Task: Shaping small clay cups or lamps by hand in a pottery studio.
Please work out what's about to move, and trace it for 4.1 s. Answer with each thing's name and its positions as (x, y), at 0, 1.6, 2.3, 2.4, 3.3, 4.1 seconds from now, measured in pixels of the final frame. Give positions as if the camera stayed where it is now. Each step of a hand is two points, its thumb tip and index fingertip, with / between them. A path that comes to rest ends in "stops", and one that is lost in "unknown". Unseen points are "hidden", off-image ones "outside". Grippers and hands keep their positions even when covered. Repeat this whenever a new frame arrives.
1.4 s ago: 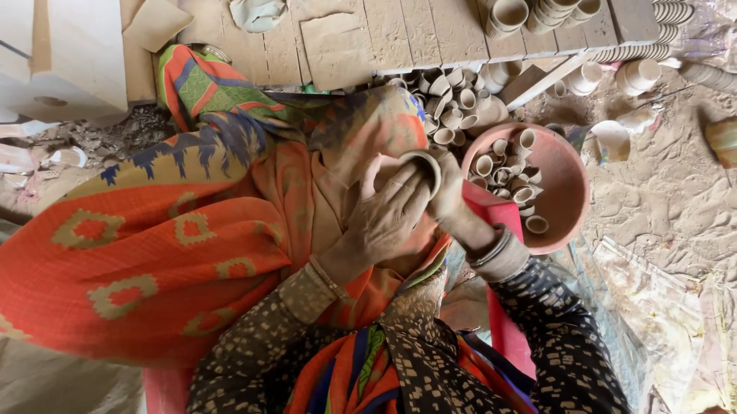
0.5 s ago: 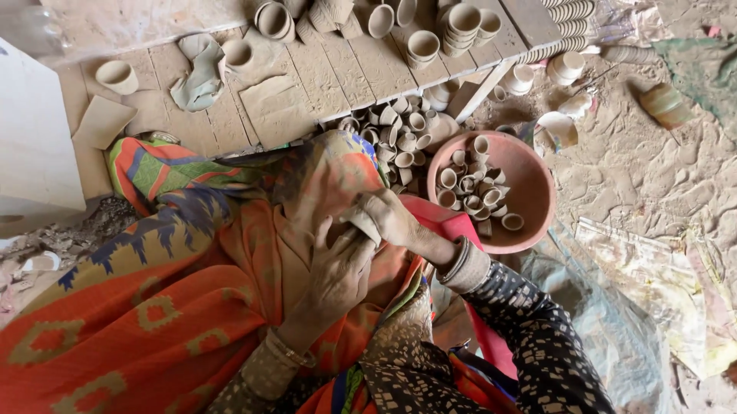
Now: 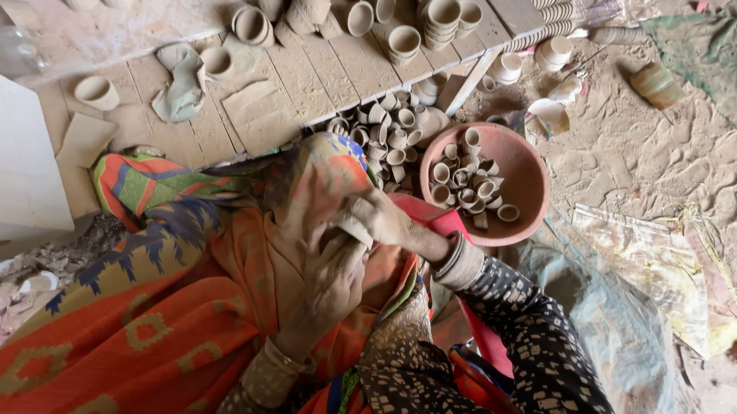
small clay cup: (354, 230) (356, 225) (376, 201) (381, 203) (372, 198) (361, 210)
piece of sandpaper: (332, 238) (333, 235) (278, 227) (250, 232) (297, 245) (324, 225)
left hand: (365, 253)/(370, 229) (362, 250)/(366, 228) (291, 243)/(294, 220) (258, 246)/(258, 218) (334, 263)/(321, 229) (366, 244)/(360, 215)
right hand: (351, 217)/(344, 201) (349, 247)/(344, 209) (368, 228)/(362, 187) (373, 225)/(359, 194) (378, 158)/(343, 192) (365, 192)/(345, 200)

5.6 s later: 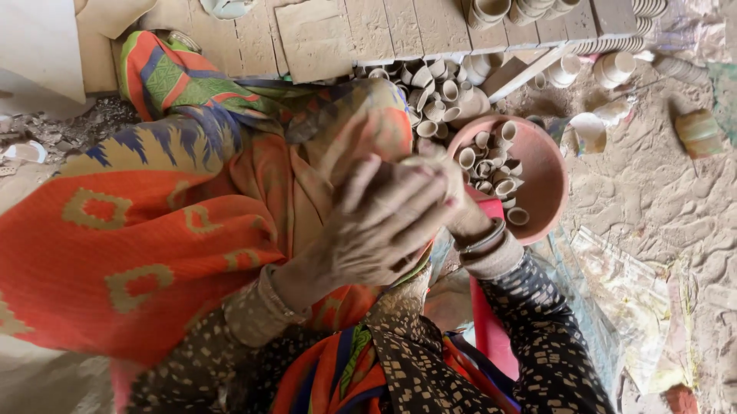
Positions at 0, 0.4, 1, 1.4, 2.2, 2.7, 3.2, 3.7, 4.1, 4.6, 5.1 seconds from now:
small clay cup: (428, 175) hidden hidden hidden hidden (446, 182) (419, 134) (385, 168) (382, 163) (430, 138) (447, 155)
piece of sandpaper: (380, 178) hidden hidden hidden hidden (364, 209) (293, 172) (300, 170) (307, 168) (318, 164) (325, 156)
left hand: (414, 213)/(407, 175) (399, 181)/(402, 136) (352, 165)/(356, 137) (397, 176)/(401, 146) (380, 161)/(389, 138) (351, 146)/(364, 127) (293, 129)/(299, 136) (271, 122)/(281, 131) (342, 140)/(355, 119) (288, 141)/(298, 98) (325, 157)/(324, 114)
right hand: (465, 154)/(418, 167) (415, 176)/(414, 164) (403, 194)/(399, 186) (398, 199)/(393, 182) (403, 197)/(405, 171) (464, 146)/(419, 167) (405, 155)/(411, 121) (410, 165)/(400, 133) (405, 168)/(402, 149) (433, 145)/(422, 120) (470, 122)/(420, 139)

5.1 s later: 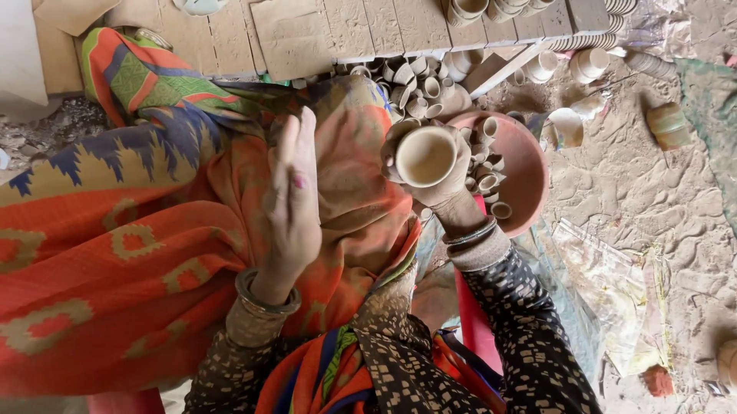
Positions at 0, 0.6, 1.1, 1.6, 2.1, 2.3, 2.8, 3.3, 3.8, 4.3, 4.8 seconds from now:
small clay cup: (426, 158) (403, 173) (394, 162) (418, 154) (418, 165) (421, 161) (402, 168) (389, 179) (402, 177) (429, 177) (420, 176)
piece of sandpaper: (295, 167) (384, 195) (370, 186) (343, 142) (307, 177) (313, 174) (345, 184) (345, 189) (373, 211) (322, 199) (332, 207)
left hand: (295, 170)/(292, 120) (408, 218)/(417, 183) (390, 194)/(393, 165) (383, 173)/(390, 158) (320, 171)/(312, 129) (320, 177)/(315, 135) (372, 208)/(365, 166) (381, 207)/(389, 180) (316, 190)/(324, 149) (318, 192)/(327, 159) (347, 208)/(347, 170)
right hand: (450, 122)/(398, 141) (413, 160)/(393, 147) (406, 141)/(384, 144) (433, 138)/(406, 141) (437, 136)/(388, 154) (434, 137)/(389, 148) (423, 134)/(384, 149) (391, 154)/(379, 147) (410, 151)/(392, 160) (420, 172)/(395, 175) (446, 142)/(401, 151)

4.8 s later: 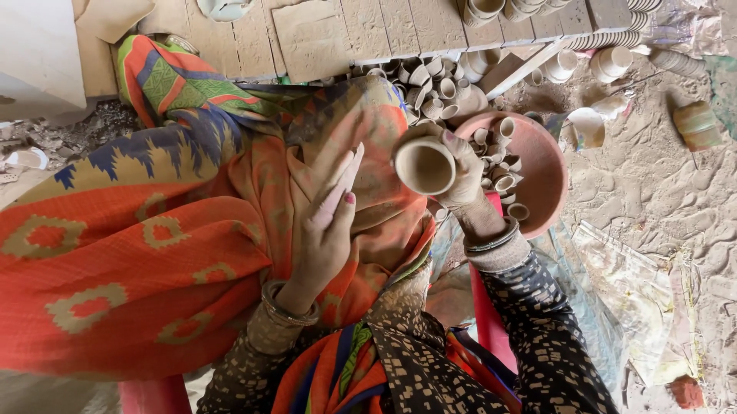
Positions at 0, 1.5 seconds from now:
small clay cup: (425, 166) (378, 149)
left hand: (353, 193)/(353, 157) (324, 176)/(341, 132)
right hand: (450, 131)/(405, 142) (391, 183)/(388, 151)

